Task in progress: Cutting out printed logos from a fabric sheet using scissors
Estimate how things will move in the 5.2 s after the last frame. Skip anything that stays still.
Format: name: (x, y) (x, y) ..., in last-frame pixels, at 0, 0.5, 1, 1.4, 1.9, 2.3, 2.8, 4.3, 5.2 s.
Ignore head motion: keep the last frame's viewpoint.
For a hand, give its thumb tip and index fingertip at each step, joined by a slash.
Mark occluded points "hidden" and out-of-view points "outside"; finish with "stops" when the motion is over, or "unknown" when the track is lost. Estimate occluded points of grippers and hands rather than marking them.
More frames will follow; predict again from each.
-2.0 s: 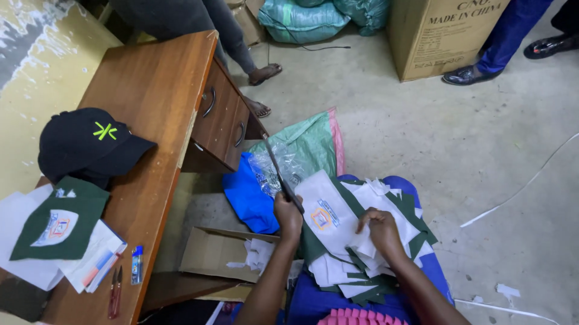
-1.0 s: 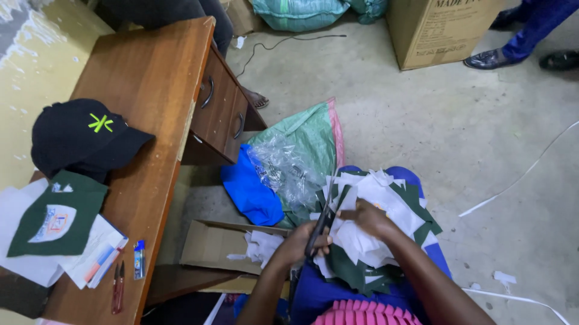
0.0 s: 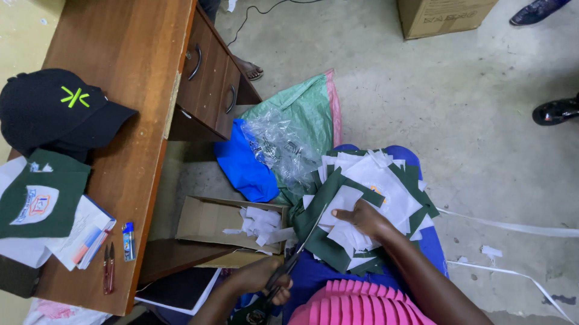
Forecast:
black-handled scissors: (294, 257) (302, 242) (312, 230) (297, 207) (360, 183) (321, 148) (348, 199) (303, 234) (313, 179)
green fabric piece with logo: (337, 219) (337, 216) (342, 216) (337, 216) (337, 223) (335, 200) (341, 223) (339, 221) (340, 215)
white fabric offcut strip: hidden hidden hidden hidden (394, 266) (400, 228) (365, 253) (361, 247) (382, 251)
left hand: (287, 285)/(289, 292) (295, 267)/(295, 275) (306, 254)/(304, 260) (300, 223)/(298, 224) (336, 188)/(339, 181) (319, 182)/(316, 178) (336, 217)/(331, 208) (293, 256)/(286, 261) (302, 206)/(300, 202)
right hand: (332, 212)/(355, 218) (331, 213)/(354, 220) (332, 219)/(339, 217) (338, 229)/(340, 221) (381, 218)/(371, 239) (400, 221)/(391, 210) (341, 204)/(337, 217) (339, 216)/(358, 212) (361, 215)/(362, 225)

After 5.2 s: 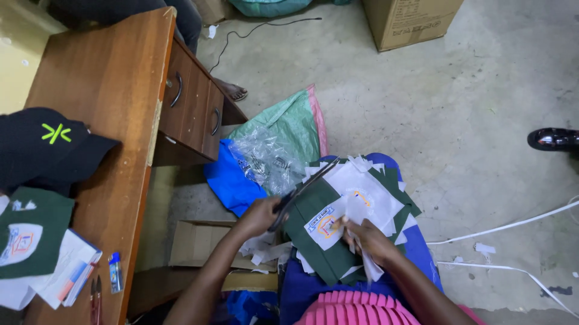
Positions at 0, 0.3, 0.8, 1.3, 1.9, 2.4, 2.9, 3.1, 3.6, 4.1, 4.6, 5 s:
black-handled scissors: (297, 192) (360, 194) (307, 145) (343, 204) (289, 243) (277, 257) (292, 250) (299, 249) (303, 198) (236, 222) outside (269, 225)
green fabric piece with logo: (326, 226) (329, 230) (327, 202) (323, 243) (336, 239) (335, 241) (337, 240) (336, 241) (334, 237) (282, 206) (38, 244) (38, 244)
white fabric offcut strip: (369, 257) (382, 262) (408, 252) (356, 254) (359, 262) (359, 264) (361, 266) (359, 268) (362, 261) (370, 248) (346, 247) (286, 243)
left hand: (288, 220)/(286, 216) (335, 206)/(338, 195) (314, 176)/(312, 172) (328, 214)/(324, 211) (281, 268)/(276, 267) (257, 279)/(258, 285) (281, 269)/(275, 276) (286, 269)/(274, 268) (298, 232)/(286, 227) (256, 220)/(249, 215) (15, 291)/outside (286, 241)/(282, 229)
right hand: (345, 224)/(348, 233) (389, 213)/(361, 250) (405, 238)/(412, 231) (336, 219)/(333, 226) (335, 228)/(337, 230) (333, 233)/(335, 236) (332, 235)/(334, 238) (330, 237)/(331, 238) (339, 237)/(339, 237) (360, 233)/(350, 224) (334, 233)/(323, 226) (277, 233)/(271, 232)

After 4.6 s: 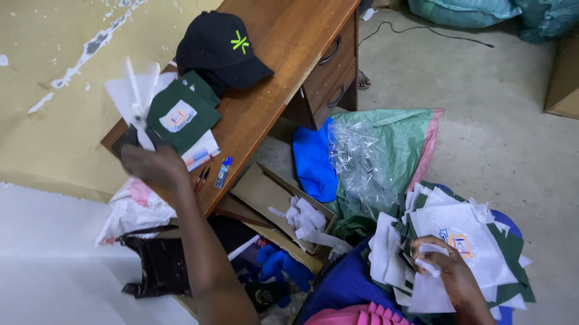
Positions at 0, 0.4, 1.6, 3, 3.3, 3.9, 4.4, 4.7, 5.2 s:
black-handled scissors: (138, 113) (358, 210) (307, 183) (383, 274) (388, 278) (409, 263) (409, 259) (410, 247) (417, 230)
green fabric piece with logo: (460, 246) (460, 246) (453, 236) (436, 221) (441, 222) (442, 225) (439, 223) stops
white fabric offcut strip: (431, 275) (372, 233) (317, 213) (350, 222) stops
left hand: (160, 144)/(144, 144) (368, 233)/(367, 221) (318, 194)/(316, 197) (364, 301)/(354, 299) (363, 307)/(351, 310) (401, 297)/(400, 308) (404, 292)/(401, 302) (407, 277)/(407, 286) (412, 255)/(420, 270)
right hand: (423, 255)/(412, 242) (374, 222)/(369, 218) (425, 255)/(442, 244) (431, 222)/(437, 235) (438, 222)/(441, 237) (438, 222)/(439, 219) (433, 222)/(437, 218) (428, 223)/(431, 218) (431, 226)/(431, 225)

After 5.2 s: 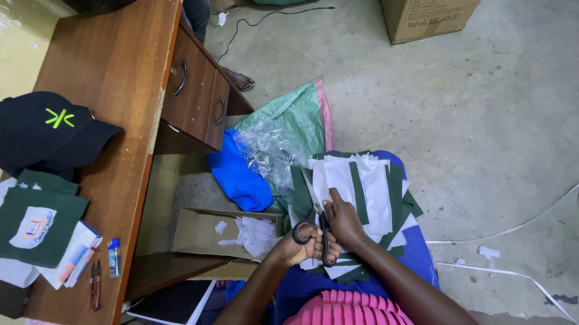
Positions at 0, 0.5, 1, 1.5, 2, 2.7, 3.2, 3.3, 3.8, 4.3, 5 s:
black-handled scissors: (318, 209) (310, 202) (308, 149) (292, 170) (326, 183) (296, 260) (303, 236) (305, 235) (308, 227) (305, 215) (338, 142)
white fabric offcut strip: hidden hidden (351, 220) (352, 234) (348, 228) (343, 222) (343, 225) (343, 225) (340, 229) stops
left hand: (321, 233)/(335, 241) (315, 218)/(322, 226) (306, 169)/(301, 168) (299, 183)/(295, 182) (323, 213)/(317, 203) (280, 297)/(280, 301) (296, 268)/(297, 274) (300, 265)/(299, 273) (305, 257)/(307, 263) (305, 236)/(303, 246) (335, 161)/(326, 160)
right hand: (324, 200)/(326, 198) (325, 204)/(323, 196) (340, 212)/(339, 209) (333, 200)/(329, 209) (324, 201)/(317, 213) (331, 195)/(341, 203) (331, 197)/(340, 207) (330, 197)/(343, 208) (325, 202)/(343, 213) (327, 210)/(338, 217) (328, 213)/(345, 222)

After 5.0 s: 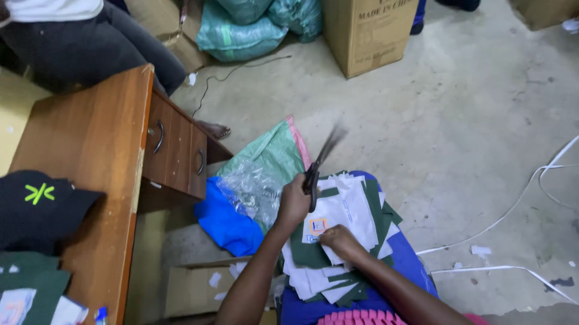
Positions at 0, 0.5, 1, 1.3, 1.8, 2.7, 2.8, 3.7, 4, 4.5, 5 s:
black-handled scissors: (316, 167) (323, 184) (317, 196) (320, 208) (304, 280) (299, 273) (302, 267) (307, 246) (279, 225) (313, 188) (323, 214)
green fabric piece with logo: (317, 227) (314, 227) (331, 234) (332, 239) (337, 246) (324, 245) (324, 243) (319, 242) (319, 244) (319, 238) (336, 253)
left hand: (315, 185)/(308, 185) (310, 197)/(310, 193) (305, 214)/(304, 216) (319, 234)/(317, 228) (293, 316)/(293, 324) (298, 301)/(296, 311) (300, 295)/(297, 307) (306, 277)/(309, 284) (293, 236)/(292, 240) (307, 206)/(307, 200) (316, 231)/(313, 228)
right hand: (318, 236)/(335, 242) (325, 243)/(327, 242) (323, 223)/(321, 226) (320, 226)/(325, 236) (331, 224)/(332, 233) (319, 235)/(332, 239) (318, 235)/(332, 240) (326, 240)/(332, 238) (326, 240)/(319, 244) (329, 235)/(320, 230) (319, 222)/(327, 236)

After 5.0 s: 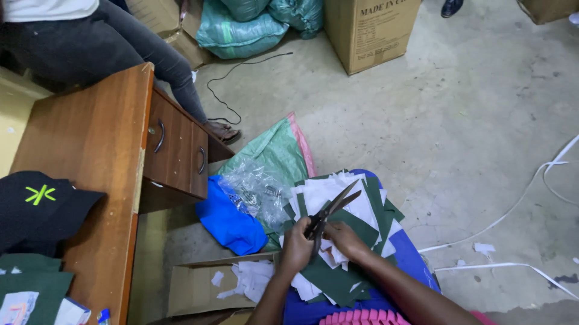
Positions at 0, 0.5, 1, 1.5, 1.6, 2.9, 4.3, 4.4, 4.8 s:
black-handled scissors: (326, 214) (293, 229) (288, 286) (305, 269) (308, 264) (272, 226) (242, 245) (235, 250) (223, 273)
green fabric piece with logo: (339, 253) (339, 248) (337, 250) (337, 250) (335, 252) (316, 246) (48, 309) stops
white fabric offcut strip: (337, 255) (351, 257) (350, 262) (347, 262) (345, 264) (324, 305) (269, 285) (263, 276) (248, 268)
left hand: (319, 231)/(316, 228) (286, 259)/(291, 263) (274, 321)/outside (297, 299)/(296, 309) (298, 295)/(299, 303) (289, 246)/(283, 241) (271, 265)/(270, 264) (267, 263)/(256, 273) (241, 274)/(241, 276)
right hand: (322, 222)/(330, 236) (327, 236)/(330, 242) (328, 237)/(331, 250) (326, 241)/(332, 250) (324, 243)/(342, 252) (319, 298)/(321, 296) (262, 269)/(257, 261) (258, 275)/(251, 257) (265, 272)/(255, 259)

